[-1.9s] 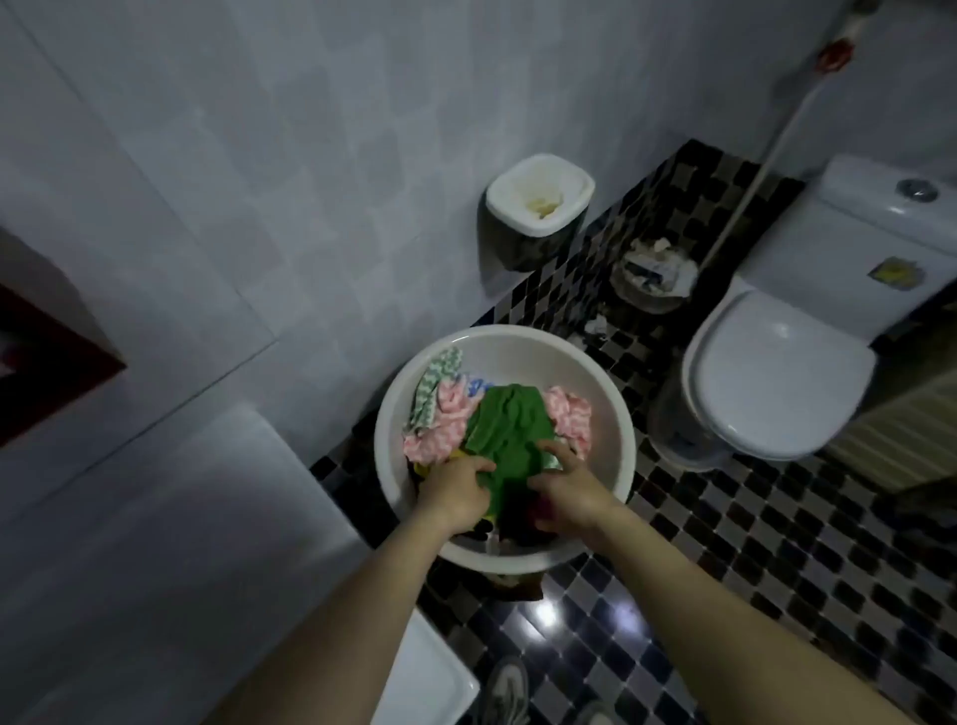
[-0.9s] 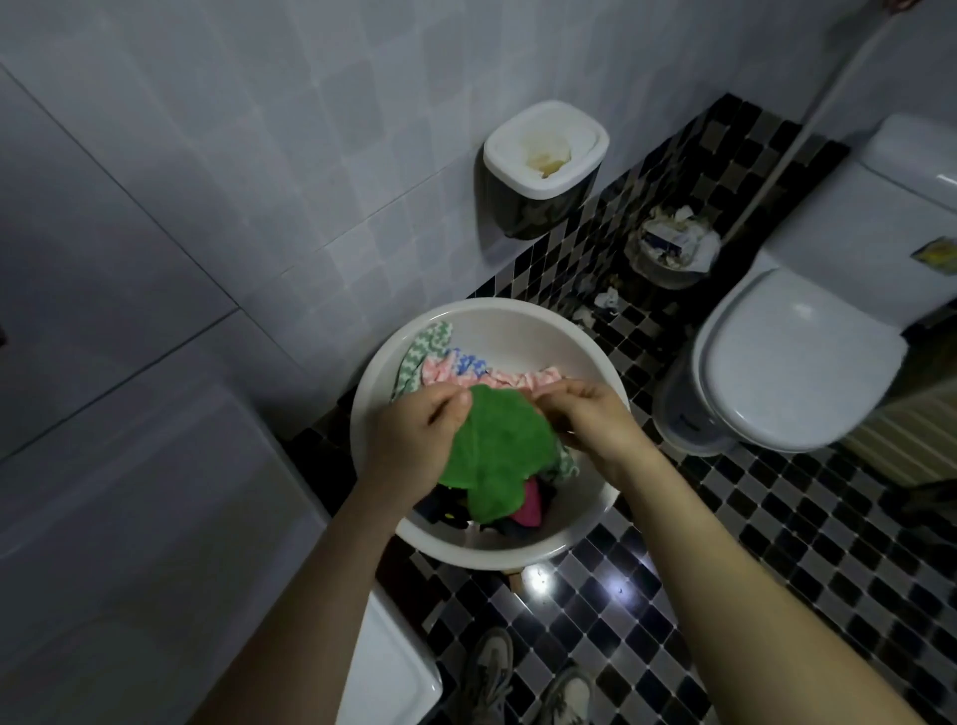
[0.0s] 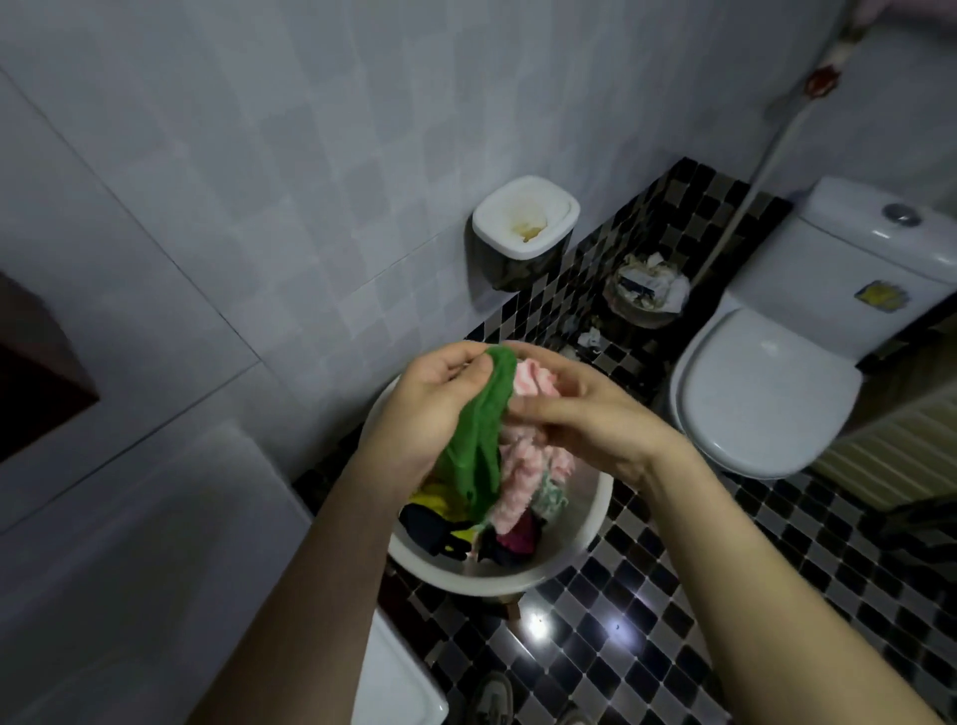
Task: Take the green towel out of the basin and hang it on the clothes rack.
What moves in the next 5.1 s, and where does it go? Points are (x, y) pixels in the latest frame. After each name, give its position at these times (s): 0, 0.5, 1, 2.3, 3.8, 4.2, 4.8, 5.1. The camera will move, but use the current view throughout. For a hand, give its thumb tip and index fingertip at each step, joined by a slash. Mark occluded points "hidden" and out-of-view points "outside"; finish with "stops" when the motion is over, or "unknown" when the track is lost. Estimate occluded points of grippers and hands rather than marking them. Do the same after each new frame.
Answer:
green towel: (478, 433) (533, 399) outside hidden outside outside outside outside
pink and white zigzag towel: (525, 445) (723, 510) outside hidden outside outside outside outside
left hand: (493, 358)/(513, 365) (435, 246)/(479, 255) (869, 721)/outside unknown
right hand: (505, 411)/(488, 367) (654, 433)/(674, 448) outside unknown

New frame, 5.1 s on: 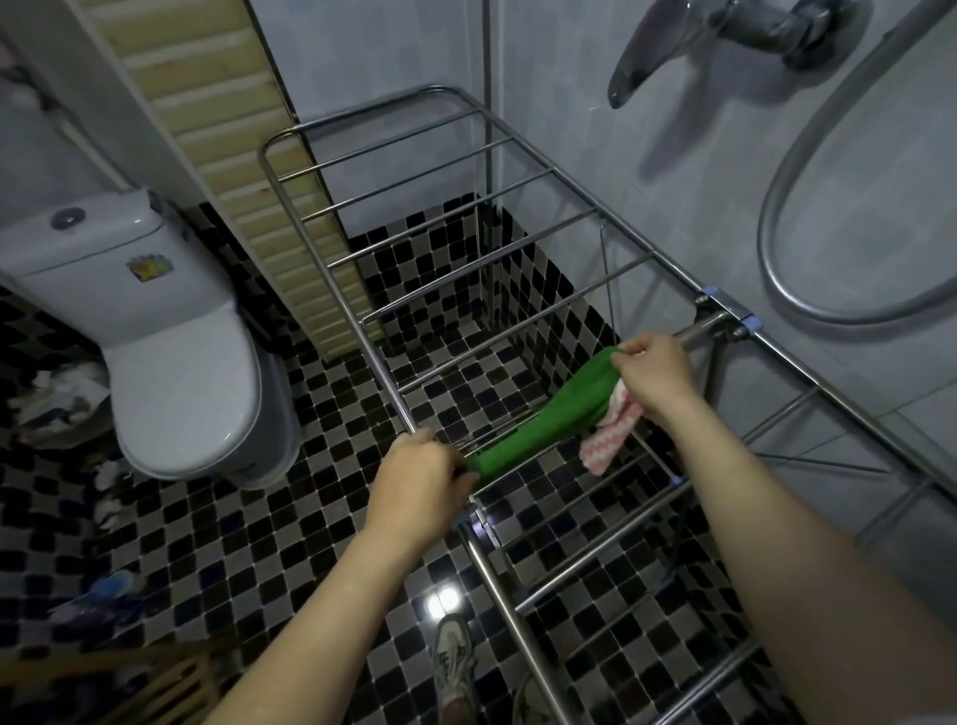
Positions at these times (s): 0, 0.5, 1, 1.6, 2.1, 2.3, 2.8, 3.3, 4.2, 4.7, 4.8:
green towel: (550, 419) (552, 424) (556, 427) (552, 435) stops
pink and white zigzag towel: (610, 431) (644, 414) (647, 420) (592, 435) (506, 379) (484, 333) (465, 339) (486, 362) (472, 383) (459, 386) (447, 383)
left hand: (478, 462)/(471, 448) (477, 457)/(471, 447) (485, 458)/(481, 456) (582, 404)/(599, 421) (470, 383)/(474, 370) (403, 348)/(425, 341) (379, 323)/(386, 313) (417, 378)/(420, 368) (410, 377)/(406, 373) (389, 376)/(387, 371) (343, 379)/(351, 374)
right hand: (615, 353)/(614, 352) (634, 344)/(647, 328) (646, 352)/(643, 355) (657, 387)/(617, 378) (569, 304)/(562, 297) (547, 274)/(543, 271) (484, 275)/(498, 250) (515, 323)/(527, 311) (497, 334)/(493, 329) (471, 330)/(460, 309) (427, 327)/(418, 316)

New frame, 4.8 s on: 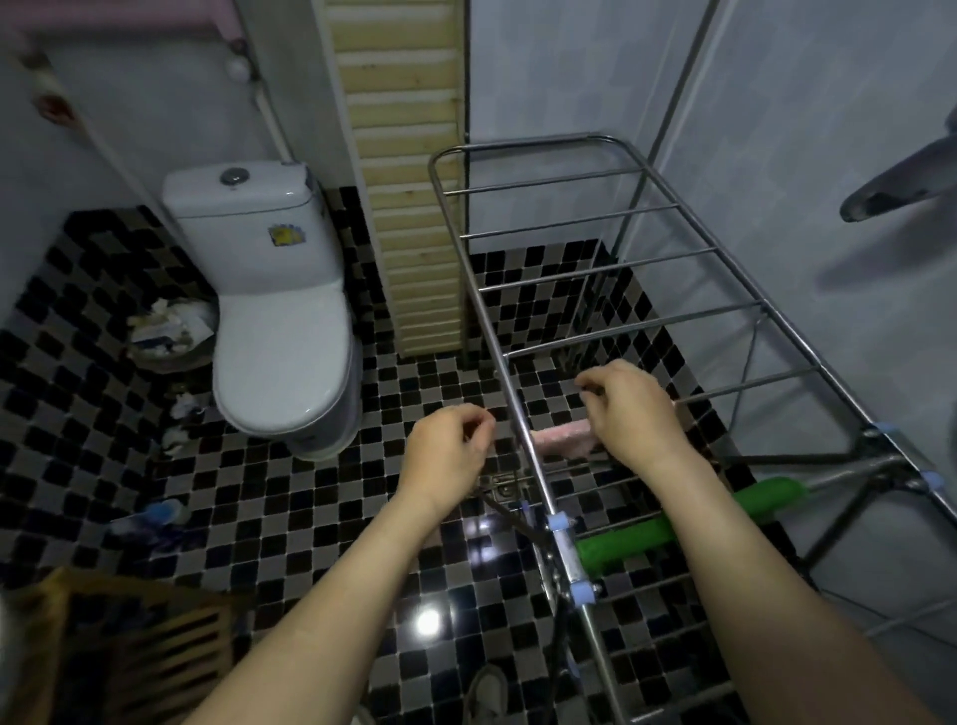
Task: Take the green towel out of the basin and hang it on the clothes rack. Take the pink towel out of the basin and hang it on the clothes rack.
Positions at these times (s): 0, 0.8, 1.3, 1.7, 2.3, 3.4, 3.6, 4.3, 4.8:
yellow towel with dark trim: hidden outside outside outside outside hidden outside outside (256, 339)
crimson and dark gray towel: hidden hidden outside outside outside outside outside (247, 594) (541, 419)
left hand: (493, 419)/(497, 414) outside outside outside outside outside outside (93, 511)/(109, 551) (189, 112)/(198, 169)
right hand: (585, 388)/(573, 373) outside outside outside outside outside outside (137, 649)/(151, 583) (460, 371)/(464, 360)

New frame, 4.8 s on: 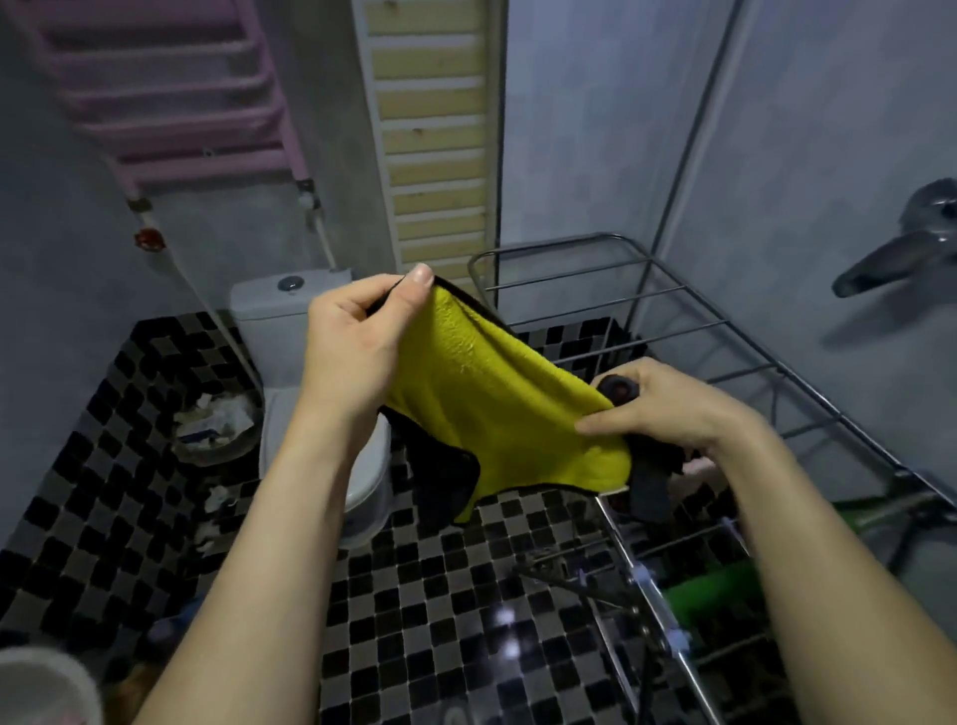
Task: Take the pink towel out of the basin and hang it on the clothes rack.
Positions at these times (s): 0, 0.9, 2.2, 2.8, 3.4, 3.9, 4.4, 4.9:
yellow towel with dark trim: (493, 404) (690, 379) (635, 380) (626, 407) (645, 390) (639, 406) stops
crimson and dark gray towel: (646, 463) (769, 355) (758, 423) (699, 396) (702, 400) (708, 406) (717, 418) (722, 425)
left hand: (429, 265)/(444, 300) (629, 379)/(629, 371) (598, 315)/(604, 326) (563, 383)/(558, 367) (580, 416)/(574, 412) (578, 411)/(572, 408) stops
right hand: (574, 429)/(574, 420) (740, 305)/(744, 296) (728, 390)/(737, 380) (693, 357)/(701, 362) (703, 357)/(716, 366) (701, 364)/(715, 372) (711, 367)/(720, 376) (723, 370)/(726, 372)

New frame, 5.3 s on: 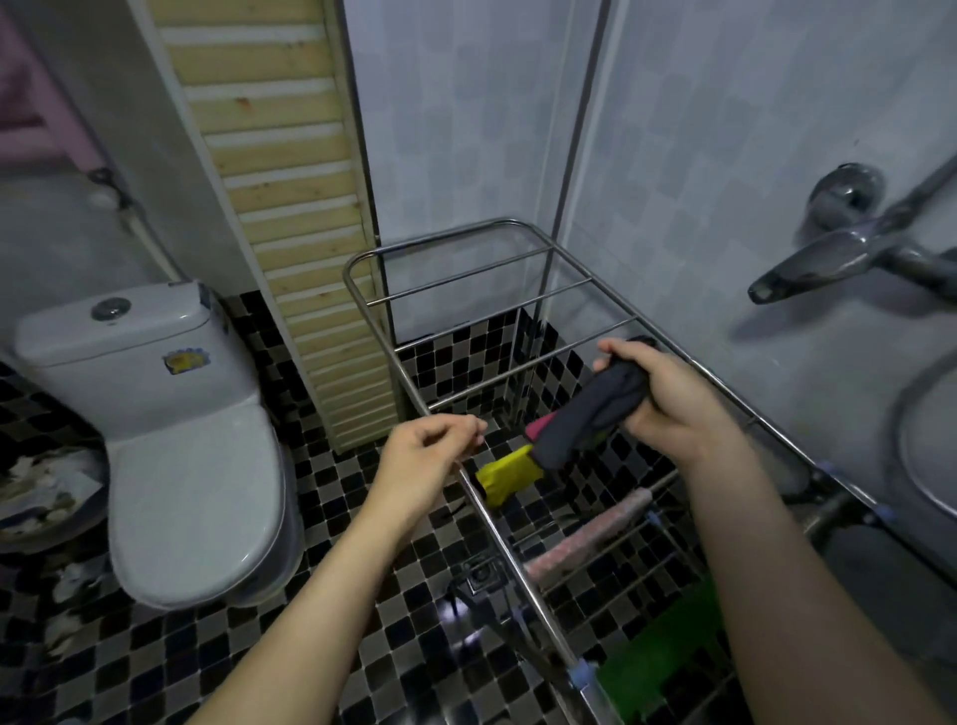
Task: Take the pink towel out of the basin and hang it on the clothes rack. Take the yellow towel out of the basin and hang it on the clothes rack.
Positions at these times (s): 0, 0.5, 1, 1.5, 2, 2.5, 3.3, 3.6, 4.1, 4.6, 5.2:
crimson and dark gray towel: (586, 416) (425, 447) (357, 409) (427, 368) (499, 310) (486, 355) (488, 376) (490, 398) (482, 397) (478, 406) (478, 406)
left hand: (472, 420)/(488, 420) (399, 398)/(405, 402) (257, 334)/(250, 338) (408, 310)/(414, 311) (467, 276)/(482, 276) (437, 343)/(444, 349) (436, 390)/(441, 386) (427, 381)/(431, 381) (440, 384)/(436, 394) (408, 392)/(413, 389) (3, 708)/(50, 681)
right hand: (604, 341)/(598, 346) (471, 379)/(458, 351) (444, 341)/(454, 340) (453, 312)/(441, 284) (574, 286)/(574, 275) (530, 316)/(527, 322) (534, 362)/(539, 354) (529, 342)/(529, 341) (517, 361)/(510, 375) (489, 344)/(482, 346) (102, 561)/(90, 555)

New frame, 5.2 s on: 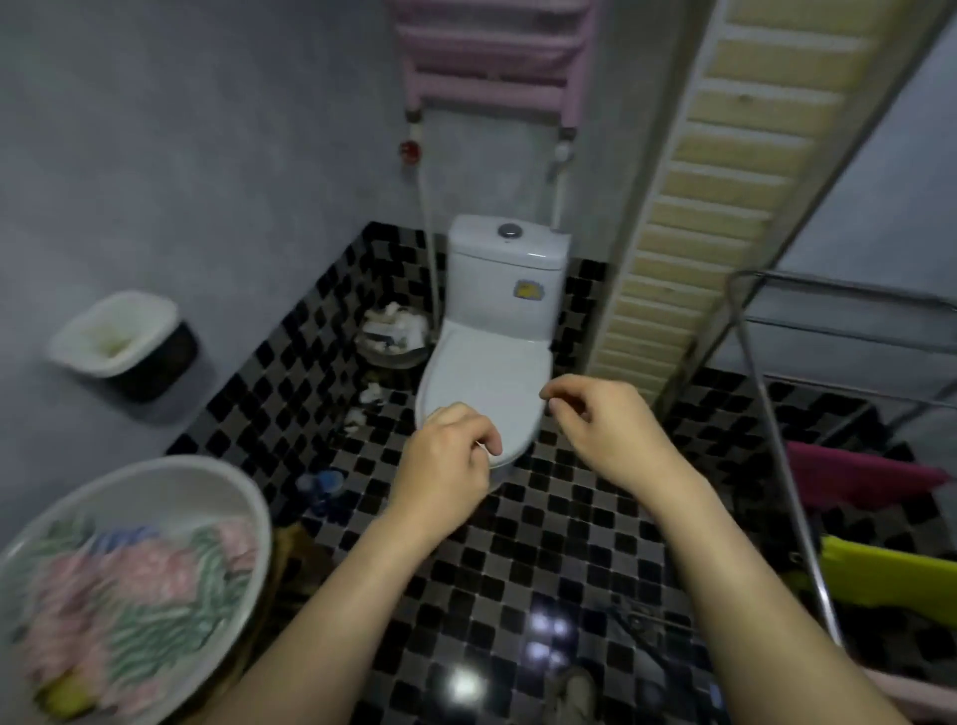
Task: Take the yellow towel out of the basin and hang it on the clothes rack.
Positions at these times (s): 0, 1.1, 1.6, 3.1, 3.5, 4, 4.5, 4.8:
pink and white zigzag towel: (236, 543) hidden (88, 524) outside hidden hidden outside outside
green and white zigzag towel: (149, 635) (122, 625) outside outside hidden hidden outside outside
left hand: (467, 450)/(492, 453) (123, 633)/(119, 629) outside outside/(427, 710) outside unknown
right hand: (551, 400)/(536, 391) (195, 564)/(199, 544) (104, 498)/(101, 516) outside outside unknown

